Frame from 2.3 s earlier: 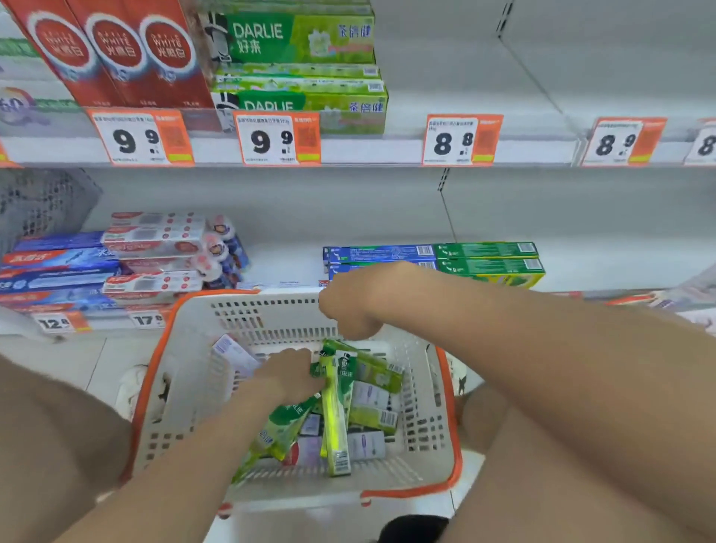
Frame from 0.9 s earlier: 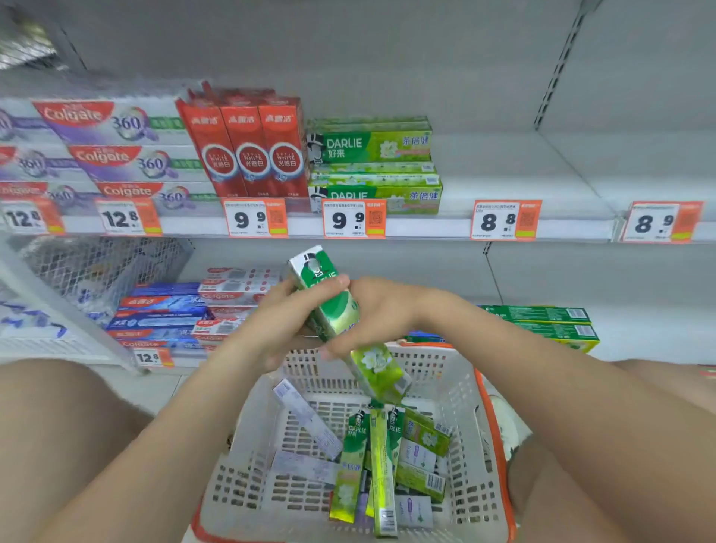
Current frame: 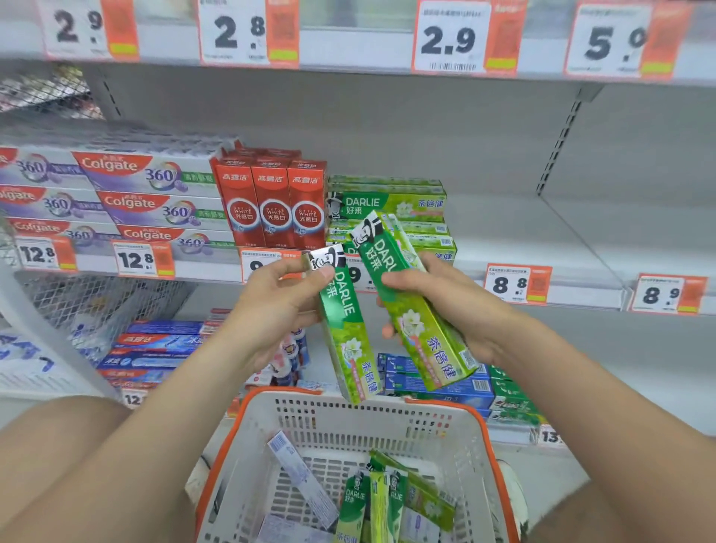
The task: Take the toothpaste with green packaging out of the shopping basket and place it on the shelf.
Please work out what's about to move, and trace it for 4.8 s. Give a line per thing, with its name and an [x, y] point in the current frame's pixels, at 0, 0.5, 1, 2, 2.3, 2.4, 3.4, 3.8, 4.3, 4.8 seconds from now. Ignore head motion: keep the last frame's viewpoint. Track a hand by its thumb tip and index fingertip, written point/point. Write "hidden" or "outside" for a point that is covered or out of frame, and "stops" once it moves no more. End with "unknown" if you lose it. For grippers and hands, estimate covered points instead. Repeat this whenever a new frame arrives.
green Darlie toothpaste box: [416, 302] [381, 299] [410, 222] [399, 227] [397, 224] [397, 223] [395, 228] stops
green Darlie toothpaste box: [345, 325] [354, 308] [415, 197] [394, 202] stops
green Darlie toothpaste box: [379, 509] [379, 509] [379, 509] [379, 509] [379, 509] [379, 509] [379, 509] [379, 509] [419, 524] [435, 499]
green Darlie toothpaste box: [396, 500] [396, 500] [396, 500] [396, 500] [396, 500] [396, 500] [396, 500] [396, 500] [397, 527] [385, 495]
left hand: [330, 271]/[324, 270] [328, 260]/[324, 255] [336, 279]/[331, 252] [345, 276]/[360, 208] [336, 278]/[360, 210] [336, 279]/[361, 209] [383, 449]/[382, 453] [403, 497]/[391, 448] [402, 484]/[388, 472] [392, 445]/[391, 401]
right hand: [383, 279]/[385, 274] [368, 269]/[347, 252] [401, 230]/[415, 189] [439, 246]/[454, 209] [433, 242]/[454, 217] [433, 248]/[453, 221] [428, 416]/[439, 413] [430, 432]/[428, 432] [415, 408]/[415, 406] [429, 426]/[425, 403]

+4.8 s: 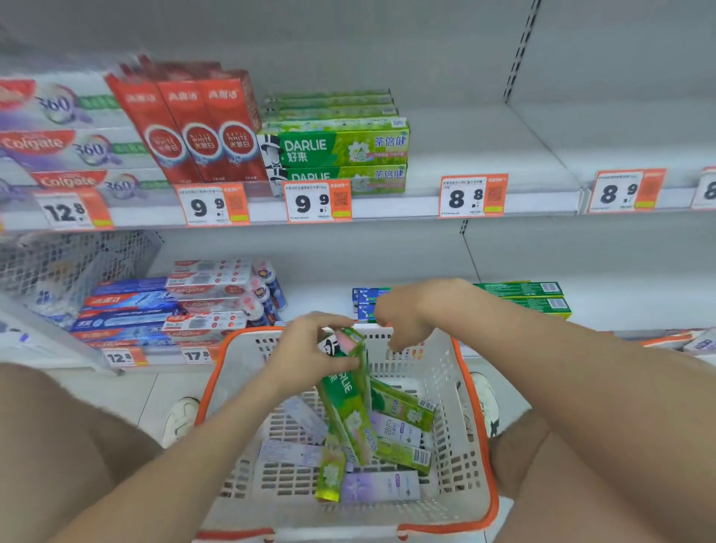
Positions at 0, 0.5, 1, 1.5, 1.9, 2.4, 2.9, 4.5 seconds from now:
green Darlie toothpaste box: [356, 392] [343, 266] [321, 240] [341, 183] [334, 64] [324, 84] stops
green Darlie toothpaste box: [342, 405] [266, 281] [297, 259] [346, 176] [340, 26] [319, 57] [327, 61] [327, 61]
green Darlie toothpaste box: [331, 461] [331, 461] [331, 461] [331, 461] [331, 461] [331, 461] [331, 461] [381, 412]
left hand: [358, 365]/[355, 326] [291, 227]/[278, 220] [286, 166]/[283, 204] [296, 129]/[292, 102] [307, 170]/[297, 122] [308, 177]/[300, 131] [309, 173]/[298, 149] [376, 434]/[392, 389]
right hand: [392, 344]/[390, 325] [327, 286]/[312, 254] [307, 273]/[291, 231] [332, 205]/[327, 150] [326, 102]/[318, 4] [316, 106]/[289, 50] [318, 108]/[315, 103] [390, 330]/[386, 328]

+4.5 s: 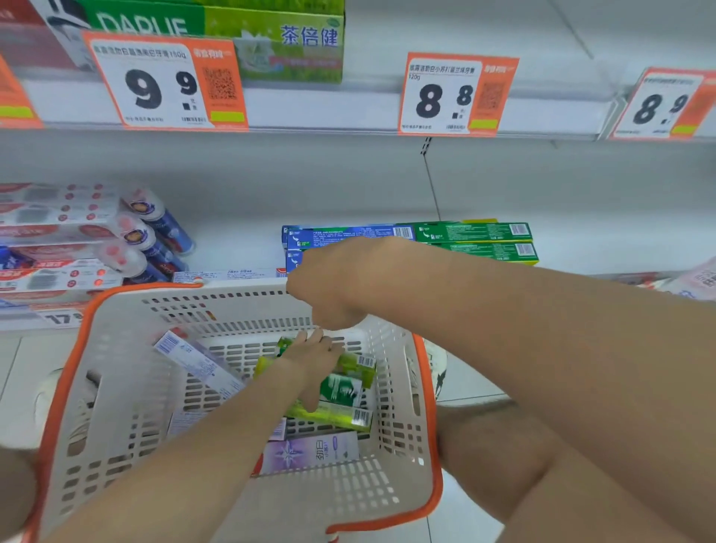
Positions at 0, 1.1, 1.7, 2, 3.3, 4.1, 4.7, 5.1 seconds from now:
green Darlie toothpaste box: [315, 382] [41, 366] [107, 225] [42, 236] [42, 303] [90, 275] hidden outside
green Darlie toothpaste box: [339, 362] [266, 278] [294, 207] [305, 201] [284, 207] [236, 214] outside outside
left hand: [310, 402]/[332, 347] [232, 272]/[208, 286] [156, 238]/[187, 222] [108, 308]/[172, 236] [109, 206]/[127, 158] outside/[94, 137] unknown
right hand: [321, 303]/[316, 297] [208, 192]/[240, 249] [247, 100]/[207, 142] [134, 112]/[230, 127] [160, 75]/[159, 113] [80, 172]/[27, 64] unknown

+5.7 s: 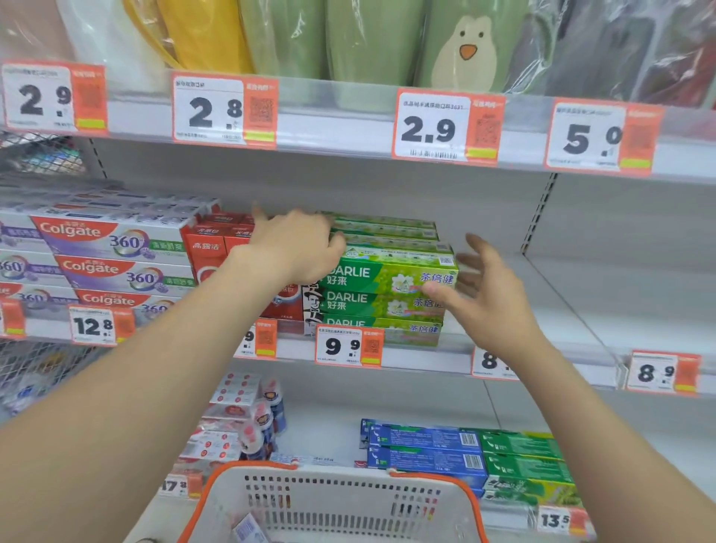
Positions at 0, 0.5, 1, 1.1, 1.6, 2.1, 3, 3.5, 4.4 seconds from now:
left hand: [336, 230]/[325, 236] [334, 228]/[309, 254] [316, 293]/[318, 246] [318, 289]/[320, 244] [309, 278]/[317, 239] [311, 276]/[310, 240] [319, 287]/[311, 257] [352, 331]/[353, 323] outside
right hand: [421, 288]/[459, 236] [429, 286]/[427, 270] [428, 298]/[425, 285] [430, 299]/[428, 284] [433, 300]/[439, 284] [437, 299]/[436, 281] [436, 290]/[431, 282] [415, 299]/[426, 265] outside

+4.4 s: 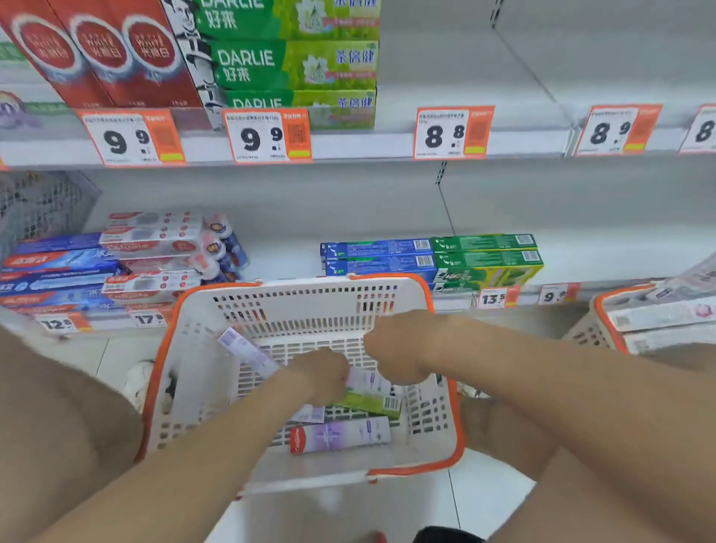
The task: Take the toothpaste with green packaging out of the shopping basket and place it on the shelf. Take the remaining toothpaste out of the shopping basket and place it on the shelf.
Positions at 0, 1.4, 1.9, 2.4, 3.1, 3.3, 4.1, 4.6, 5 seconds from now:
green Darlie toothpaste box: [358, 401] [289, 268] [298, 166] outside outside outside outside stops
purple and white Colgate toothpaste box: [298, 413] [298, 413] [298, 413] [298, 413] [298, 413] [298, 413] [298, 413] [298, 413] [298, 397]
left hand: [339, 383]/[332, 388] [282, 234]/[302, 256] [227, 148]/[229, 119] outside outside outside [327, 308]/[330, 299] [281, 387]/[296, 351] [285, 397]/[302, 362]
right hand: [395, 353]/[398, 360] [347, 298]/[333, 231] [324, 182]/[324, 164] outside outside outside [374, 284]/[372, 284] [378, 314]/[370, 317] [366, 315]/[356, 317]

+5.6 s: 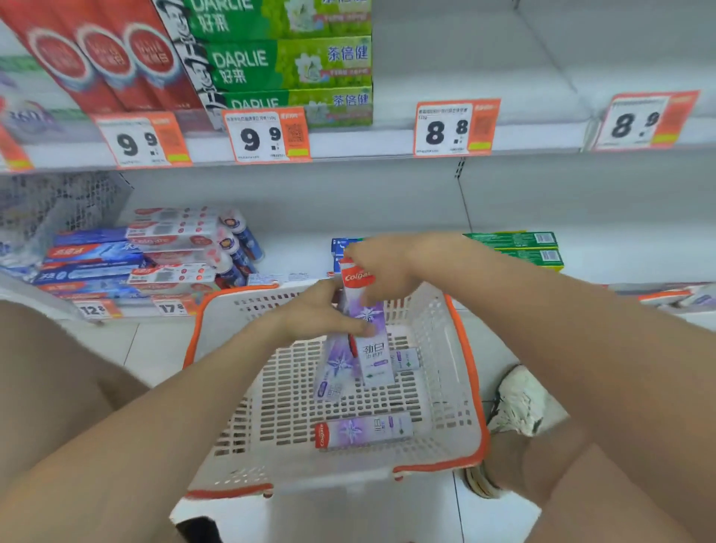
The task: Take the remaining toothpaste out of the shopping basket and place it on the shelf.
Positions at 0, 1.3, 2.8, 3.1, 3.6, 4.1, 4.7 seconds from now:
purple and white Colgate toothpaste box: [367, 325] [503, 182] [463, 76] [461, 84] [450, 62] stops
purple and white Colgate toothpaste box: [337, 358] [420, 241] [401, 181] [414, 175] [478, 1] [501, 9] [454, 46]
left hand: [371, 334]/[369, 300] [400, 163]/[407, 164] [387, 99]/[400, 115] [378, 100]/[392, 117] [411, 100]/[394, 81] [387, 189]/[392, 153] [391, 183]/[396, 155]
right hand: [362, 303]/[359, 274] [458, 167]/[432, 163] [531, 78]/[517, 73] [549, 77]/[512, 66] [458, 43]/[457, 3] [469, 60]/outside [436, 63]/[427, 50]

